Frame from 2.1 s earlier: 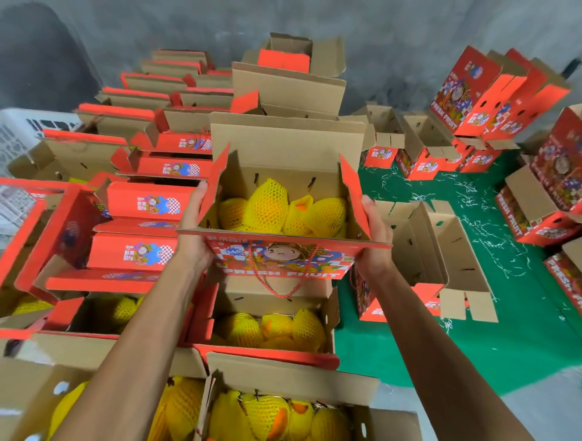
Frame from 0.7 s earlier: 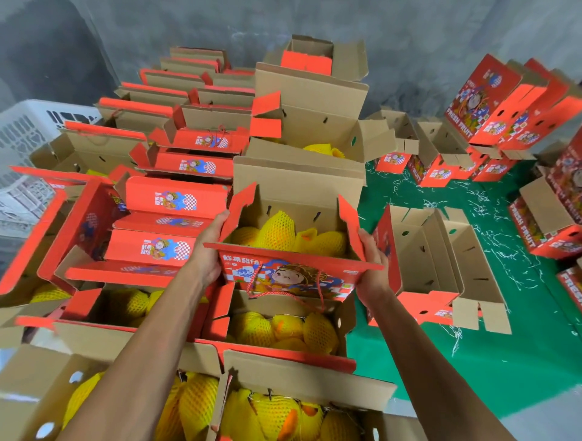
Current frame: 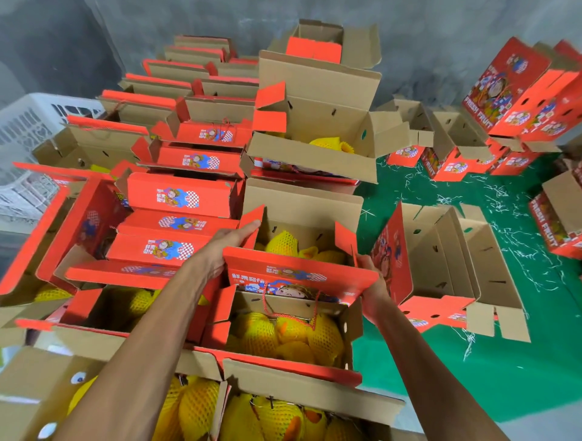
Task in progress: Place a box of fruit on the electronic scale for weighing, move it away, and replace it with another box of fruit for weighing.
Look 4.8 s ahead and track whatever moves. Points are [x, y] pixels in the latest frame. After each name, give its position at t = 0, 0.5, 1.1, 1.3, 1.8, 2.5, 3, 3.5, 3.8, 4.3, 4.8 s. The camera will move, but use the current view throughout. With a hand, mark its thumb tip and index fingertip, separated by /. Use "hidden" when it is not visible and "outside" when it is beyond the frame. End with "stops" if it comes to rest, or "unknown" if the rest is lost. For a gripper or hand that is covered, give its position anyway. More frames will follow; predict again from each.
red cardboard fruit box with string handle: [166, 244] [166, 244] [166, 244] [165, 250] [149, 233] [157, 239] [150, 240] [138, 238] [130, 234] [135, 239] [146, 243]
left hand: [260, 222]/[253, 239] [248, 246]/[246, 253] [222, 236]/[214, 253] [206, 244]/[203, 245] [159, 260]/[160, 245] [162, 257]/[164, 249] [161, 261]/[157, 256] [155, 253]/[152, 246] [148, 249]/[148, 239] [151, 256]/[148, 245] [164, 261]/[149, 243]
right hand: [357, 258]/[346, 263] [348, 259]/[339, 261] [292, 236]/[286, 224] [244, 245]/[237, 234] [207, 218]/[206, 210] [197, 231]/[196, 215] [197, 228]/[192, 220] [185, 215]/[185, 207] [179, 204]/[175, 191] [182, 216]/[180, 210] [191, 232]/[192, 220]

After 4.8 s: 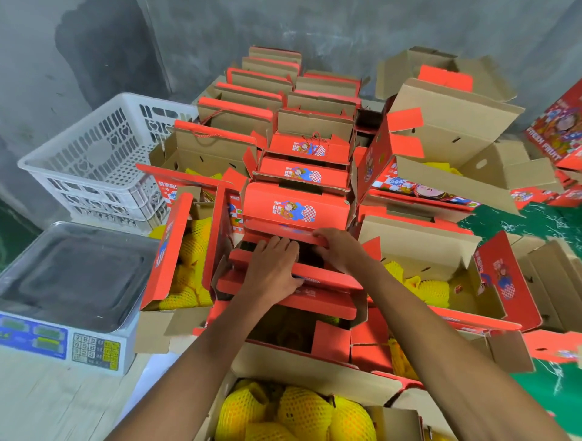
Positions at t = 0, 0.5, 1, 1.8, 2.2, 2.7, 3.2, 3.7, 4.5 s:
red cardboard fruit box with string handle: [298, 259] [295, 261] [296, 261] [289, 254] [295, 257] [293, 245] [286, 229] [218, 194] [11, 194]
left hand: [304, 278]/[293, 259] [285, 265]/[276, 246] [217, 253]/[218, 235] [289, 268]/[287, 236] [289, 270]/[283, 255] [284, 256]/[278, 247] [273, 225]/[261, 222] [179, 205]/[201, 182] outside
right hand: [320, 249]/[315, 235] [298, 224]/[294, 217] [223, 244]/[223, 239] [316, 234]/[320, 222] [320, 242]/[316, 232] [325, 219]/[322, 217] [330, 166]/[323, 156] [280, 106]/[287, 102] [9, 108]/[10, 103]

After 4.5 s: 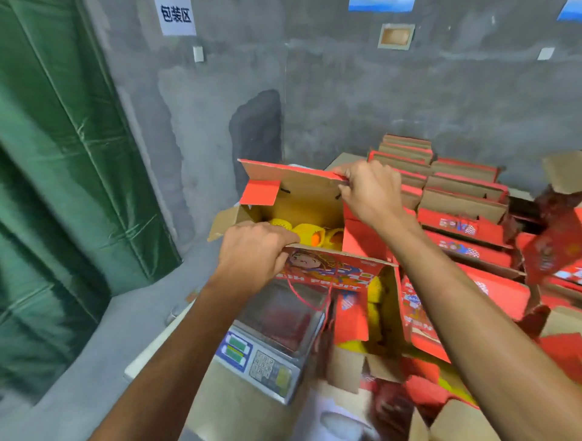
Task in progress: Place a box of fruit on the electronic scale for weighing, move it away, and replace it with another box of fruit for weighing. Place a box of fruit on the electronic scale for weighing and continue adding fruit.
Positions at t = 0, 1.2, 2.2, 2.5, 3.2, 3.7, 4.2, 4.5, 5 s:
red cardboard fruit box with string handle: [307, 235] [271, 270] [267, 277] [268, 277] [266, 275] stops
left hand: [285, 249]/[295, 237] [241, 255]/[244, 259] [242, 263]/[241, 260] [241, 280]/[240, 269] [195, 280]/[203, 286] [153, 273]/[181, 285] [153, 275]/[185, 284] [161, 271]/[192, 279] [176, 279]/[207, 289]
right hand: [342, 184]/[337, 181] [292, 227]/[293, 221] [300, 258]/[322, 242] [294, 272]/[323, 266] [288, 317]/[297, 318] [261, 338]/[271, 336] [278, 336]/[285, 329] [289, 339]/[292, 328] [292, 350]/[292, 339]

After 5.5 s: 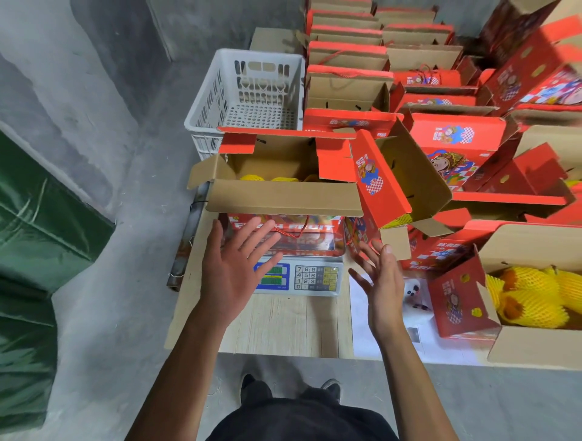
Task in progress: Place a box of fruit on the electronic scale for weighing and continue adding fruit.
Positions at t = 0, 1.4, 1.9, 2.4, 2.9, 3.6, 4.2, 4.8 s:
red cardboard fruit box with string handle: [286, 186] [283, 186] [285, 187] [286, 185] [285, 186] [297, 155] [390, 116] [499, 77]
left hand: [225, 225]/[257, 226] [183, 163]/[219, 156] [190, 154]/[228, 163] [224, 135]/[236, 150] [201, 138]/[240, 151] [220, 113]/[245, 127] [314, 67]/[339, 74] [429, 17]/[426, 36]
right hand: [385, 246]/[368, 236] [381, 182]/[354, 181] [377, 173]/[351, 174] [381, 128]/[354, 132] [356, 141]/[333, 154] [367, 127]/[342, 131] [494, 77]/[469, 81] outside

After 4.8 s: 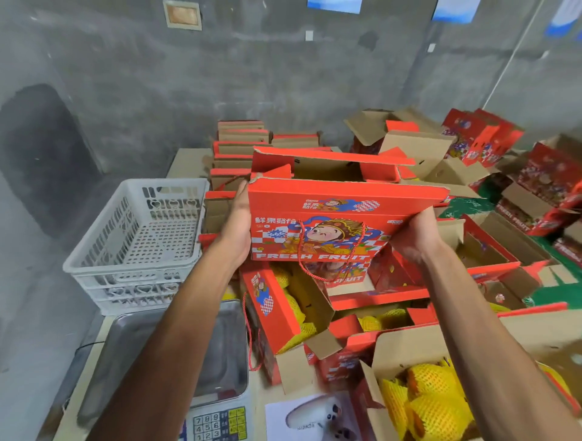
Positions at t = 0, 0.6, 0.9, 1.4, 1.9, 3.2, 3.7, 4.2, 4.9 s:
red cardboard fruit box with string handle: [332, 214] [395, 214] [392, 234] [371, 257] [364, 266] [366, 274] stops
red cardboard fruit box with string handle: [344, 271] [344, 271] [344, 271] [344, 271] [344, 271] [340, 234] [340, 232] [348, 212] [325, 185]
left hand: [257, 183]/[267, 189] [328, 189]/[326, 195] [322, 214]/[348, 222] [315, 245]/[328, 245] [310, 247]/[320, 256] [337, 230]/[333, 220] [345, 240]/[340, 234] [357, 209]/[355, 203] [341, 187]/[336, 179]
right hand: [400, 184]/[379, 188] [449, 197]/[431, 194] [428, 212]/[416, 215] [400, 242]/[391, 240] [393, 231]/[385, 248] [342, 218]/[333, 216] [340, 212]/[336, 214] [345, 173]/[343, 176] [325, 123]/[315, 119]

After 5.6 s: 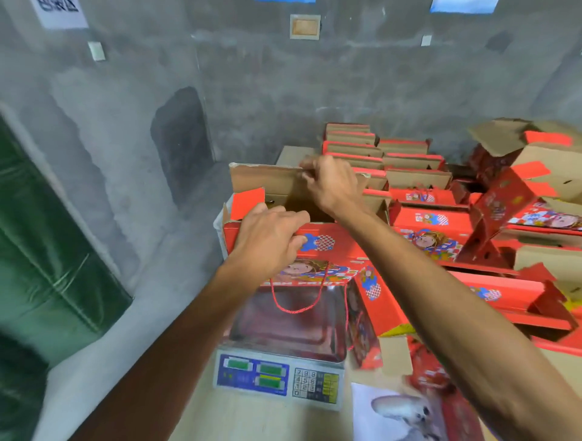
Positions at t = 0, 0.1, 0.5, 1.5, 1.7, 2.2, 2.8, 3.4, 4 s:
red cardboard fruit box with string handle: [298, 232] [289, 244] [286, 286] [279, 287] [280, 287] stops
left hand: [303, 239]/[297, 232] [293, 252]/[287, 247] [288, 280]/[284, 272] [238, 311]/[215, 292] [222, 334]/[224, 325] [176, 357]/[198, 339] [191, 350]/[207, 337] [225, 255]/[239, 256] [269, 261]/[246, 253]
right hand: [305, 172]/[299, 169] [295, 187]/[290, 186] [291, 228]/[287, 223] [355, 294]/[360, 280] [365, 322]/[375, 305] [375, 335]/[365, 328] [365, 332]/[356, 324] [340, 266]/[328, 270] [307, 257]/[328, 261]

